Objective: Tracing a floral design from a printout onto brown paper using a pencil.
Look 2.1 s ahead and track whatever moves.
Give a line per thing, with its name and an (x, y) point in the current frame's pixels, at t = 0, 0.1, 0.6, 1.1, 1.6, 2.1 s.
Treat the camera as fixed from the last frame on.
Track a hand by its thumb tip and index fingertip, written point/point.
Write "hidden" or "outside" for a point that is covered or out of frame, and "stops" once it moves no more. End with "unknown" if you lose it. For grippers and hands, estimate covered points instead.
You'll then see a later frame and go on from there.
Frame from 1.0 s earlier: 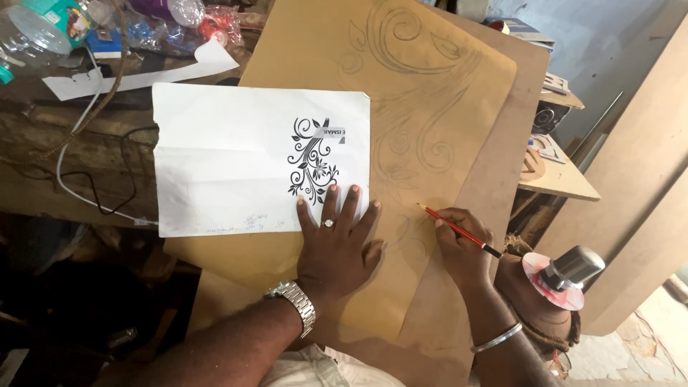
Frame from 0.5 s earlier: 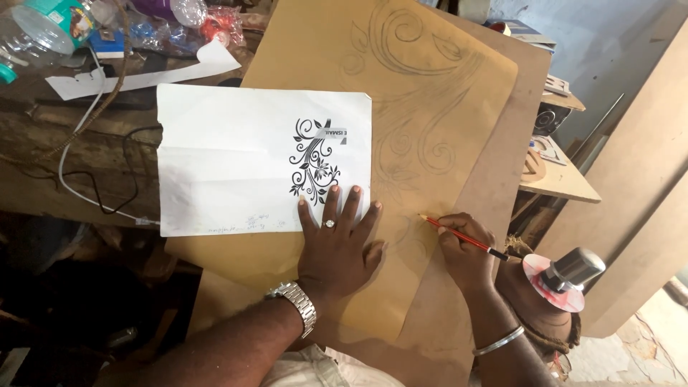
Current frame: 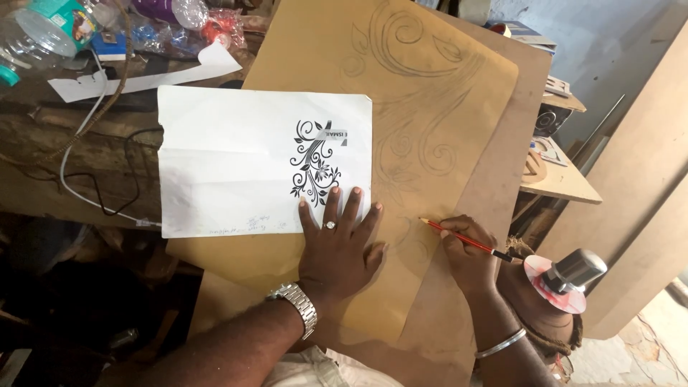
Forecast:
right hand: (446, 232)/(445, 227) (447, 230)/(446, 224) (450, 220)/(448, 216) stops

